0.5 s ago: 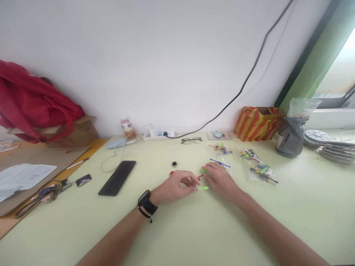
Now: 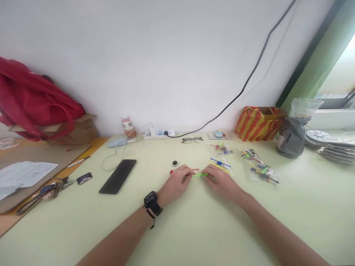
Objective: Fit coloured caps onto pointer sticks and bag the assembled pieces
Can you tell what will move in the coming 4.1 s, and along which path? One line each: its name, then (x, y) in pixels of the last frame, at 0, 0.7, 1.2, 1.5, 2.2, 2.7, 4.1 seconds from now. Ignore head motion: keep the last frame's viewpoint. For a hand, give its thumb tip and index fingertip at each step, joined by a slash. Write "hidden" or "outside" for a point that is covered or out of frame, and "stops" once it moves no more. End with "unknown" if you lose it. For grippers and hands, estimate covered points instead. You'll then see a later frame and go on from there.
green pointer stick: (200, 175) (192, 177) (197, 178) (197, 178) (197, 180) (196, 182) hidden
green round cap: (206, 175) (199, 178) (197, 179) (197, 180) (195, 179) (195, 180) hidden
black round cap: (175, 163) (175, 163) (175, 163) (175, 163) (175, 163) hidden (192, 180)
left hand: (190, 175)/(196, 177) (197, 177)/(199, 177) (193, 178)/(201, 180) (194, 184)/(199, 184) (180, 162)/(185, 162) (181, 170)/(187, 168) (187, 179)/(190, 171)
right hand: (207, 178)/(203, 178) (202, 175)/(202, 176) (203, 179)/(202, 181) (202, 178)/(201, 181) (202, 175)/(202, 169) (200, 186)/(193, 179) (215, 171)/(208, 169)

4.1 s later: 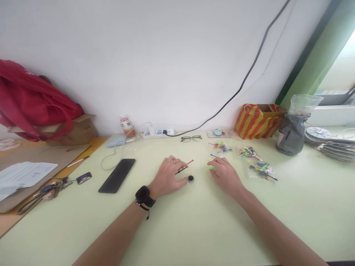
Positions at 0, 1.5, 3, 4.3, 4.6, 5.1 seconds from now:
black pointer stick: (182, 170) (194, 178) (198, 184) (209, 169) stops
black round cap: (191, 179) (194, 180) (199, 183) hidden (211, 169) (211, 169)
red pointer stick: (187, 163) (187, 163) (186, 164) (194, 176) (191, 180) (191, 180)
red round cap: (170, 170) (170, 170) (170, 170) (170, 170) (170, 170) (190, 181)
left hand: (186, 177)/(189, 170) (195, 180)/(199, 181) (183, 169)/(185, 166) (190, 173)/(193, 172) (187, 164)/(193, 171) (193, 178)/(197, 175)
right hand: (214, 170)/(207, 167) (205, 179)/(201, 182) (200, 184)/(200, 184) (204, 177)/(203, 181) (199, 178)/(196, 182) (194, 178)/(193, 180)

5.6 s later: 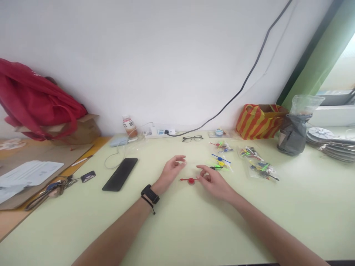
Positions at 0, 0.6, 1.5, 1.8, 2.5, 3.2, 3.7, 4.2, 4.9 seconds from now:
green pointer stick: (220, 168) (213, 175) (202, 186) (204, 189) stops
green round cap: (217, 168) (212, 174) (202, 185) (203, 188) stops
black pointer stick: (211, 168) (211, 168) (195, 184) stops
black round cap: (212, 168) (212, 168) (194, 184) stops
red pointer stick: (190, 180) (190, 180) (188, 182) (189, 192) (187, 187) stops
red round cap: (191, 181) (191, 181) (187, 182) (188, 188) stops
blue pointer with cap: (220, 159) (219, 159) (187, 168) (194, 172) stops
white pointer with cap: (226, 165) (216, 170) (199, 178) stops
yellow pointer with cap: (221, 164) (222, 164) (192, 177) (192, 182) (188, 180) stops
small clear plastic bag: hidden hidden (230, 143) (227, 142) (216, 140) (191, 152) (187, 134) (184, 132) (184, 138)
left hand: (186, 164)/(187, 159) (199, 184)/(199, 168) (203, 193)/(201, 169) (202, 195)/(203, 179) (200, 145)/(198, 130) (189, 139)/(189, 141) (172, 120)/(171, 124) (171, 119)/(173, 120) (176, 124)/(186, 128)
right hand: (197, 177)/(195, 170) (216, 162)/(218, 155) (230, 144)/(226, 142) unknown

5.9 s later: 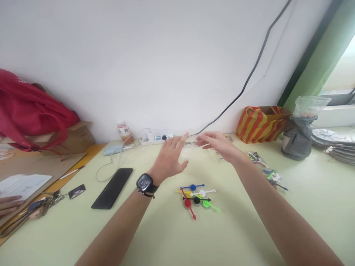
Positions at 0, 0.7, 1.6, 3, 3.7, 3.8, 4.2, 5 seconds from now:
green pointer stick: (208, 205) (208, 205) (208, 205) (208, 205) (208, 205) (208, 205) (208, 205) (207, 196)
green round cap: (206, 204) (206, 204) (206, 204) (206, 204) (206, 204) (206, 204) (206, 204) (206, 196)
blue pointer with cap: (193, 188) (195, 190) (206, 141) (173, 165) (184, 169) (184, 169) (184, 168) (177, 163)
white pointer with cap: (202, 194) (202, 194) (202, 194) (204, 172) (197, 152) (195, 152) (192, 156) (178, 156)
small clear plastic bag: (189, 147) (176, 152) (184, 153) (178, 157) (187, 162) (187, 162) (188, 162) (178, 157)
left hand: (188, 161)/(189, 134) (180, 161)/(178, 145) (181, 166)/(184, 150) (179, 156)/(186, 148) (186, 160)/(196, 153) (186, 160)/(196, 153) (185, 158)/(196, 153) (174, 144)/(185, 150)
right hand: (199, 136)/(196, 142) (193, 188)/(185, 186) (210, 141)/(212, 140) (209, 167)/(210, 167) (201, 148)/(200, 149) (200, 147)/(198, 148) (199, 149)/(195, 151) (203, 187)/(202, 187)

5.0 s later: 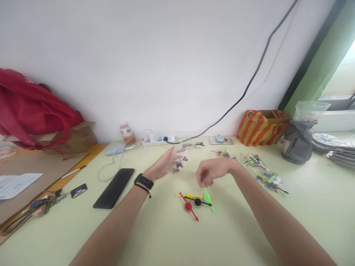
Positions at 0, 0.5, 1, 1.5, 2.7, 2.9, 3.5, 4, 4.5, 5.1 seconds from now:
green pointer stick: (208, 198) (210, 140) (184, 168) (179, 161) (188, 161) (189, 161) (189, 165) hidden hidden hidden
green round cap: (207, 198) (210, 140) (183, 168) (179, 161) (188, 161) (189, 161) (189, 164) hidden hidden hidden
black pointer stick: (199, 202) (199, 202) (199, 202) (199, 202) (199, 202) (199, 202) (199, 202) (199, 202) (201, 193) (202, 140)
black round cap: (198, 202) (198, 202) (198, 202) (198, 202) (198, 202) (198, 202) (198, 202) (198, 202) (201, 193) (202, 140)
red pointer stick: (189, 206) (189, 206) (189, 206) (189, 206) (204, 133) (202, 137) (197, 162) (190, 164) (190, 165) (189, 167)
red round cap: (188, 206) (188, 206) (188, 206) (188, 206) (205, 133) (202, 137) (197, 162) (189, 164) (189, 165) (188, 167)
blue pointer with cap: (179, 165) (182, 171) (186, 172) (177, 164) (184, 159) (184, 159) (185, 159) hidden hidden hidden
white pointer with cap: (180, 157) (183, 166) (186, 165) (179, 155) (185, 155) (185, 155) (186, 156) (182, 158) (184, 161) (185, 163)
yellow pointer with cap: (190, 197) (190, 197) (190, 197) (190, 197) (210, 130) (206, 135) (201, 150) (189, 158) (190, 162) (191, 162)
small clear plastic bag: (180, 159) (185, 164) (187, 164) (180, 156) (186, 155) (186, 155) (189, 157) (186, 158) (188, 160) (189, 162)
left hand: (176, 145)/(186, 151) (185, 161)/(195, 158) (185, 158)/(198, 156) (179, 151)/(183, 156) (190, 165)/(190, 157) (191, 164)/(191, 157) (192, 164)/(193, 158) (191, 163)/(189, 152) (194, 167)/(193, 162) (196, 170)/(193, 163)
right hand: (204, 189)/(203, 189) (219, 136)/(218, 136) (196, 145)/(191, 153) (203, 149)/(202, 148) (213, 125)/(215, 124) (207, 130)/(208, 131) (202, 145)/(203, 145) (203, 159)/(206, 161) (201, 193)/(191, 193) (206, 134)/(208, 134)

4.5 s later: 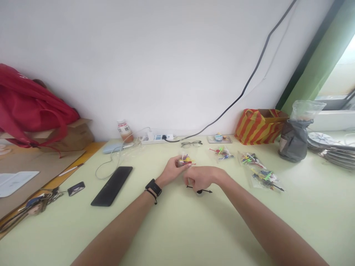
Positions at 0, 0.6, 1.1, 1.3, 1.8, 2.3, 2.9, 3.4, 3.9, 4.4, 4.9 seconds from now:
black pointer stick: (199, 190) (200, 137) (190, 160) (189, 157) (191, 166) (195, 173) (206, 183) (201, 187) (204, 184) (203, 184) (202, 186)
black round cap: (199, 191) (200, 138) (190, 161) (189, 157) (191, 166) (194, 173) (206, 184) (201, 187) (204, 185) (203, 185) (201, 187)
red pointer stick: (188, 163) (187, 165) (189, 166) (190, 166) (189, 172) (195, 180) (204, 192) (201, 192) (201, 190) (201, 191) (200, 194)
red round cap: (187, 163) (186, 165) (188, 166) (189, 165) (189, 172) (194, 179) (204, 192) (201, 192) (201, 190) (201, 191) (200, 194)
yellow pointer with cap: (188, 160) (189, 160) (188, 163) (182, 162) (186, 170) (191, 177) (199, 188) (196, 190) (198, 187) (198, 187) (196, 189)
small clear plastic bag: (186, 158) (187, 160) (188, 160) (186, 159) (188, 165) (193, 171) (200, 184) (197, 186) (198, 181) (198, 182) (197, 184)
left hand: (192, 165)/(191, 160) (194, 168)/(192, 161) (195, 168)/(193, 163) (193, 166)/(193, 159) (191, 163)/(190, 162) (190, 167)/(190, 168) (196, 191)/(195, 174) (202, 200)/(201, 184) (197, 186)/(199, 183) (194, 183)/(196, 177) (193, 179)/(194, 182)
right hand: (199, 191)/(189, 190) (204, 132)/(207, 132) (199, 144)/(198, 143) (198, 138)/(198, 136) (192, 156)/(192, 156) (194, 158)/(194, 160) (203, 175)/(203, 175) (203, 175)/(202, 177) (205, 173)/(201, 166) (201, 174)/(201, 174) (199, 179)/(199, 167)

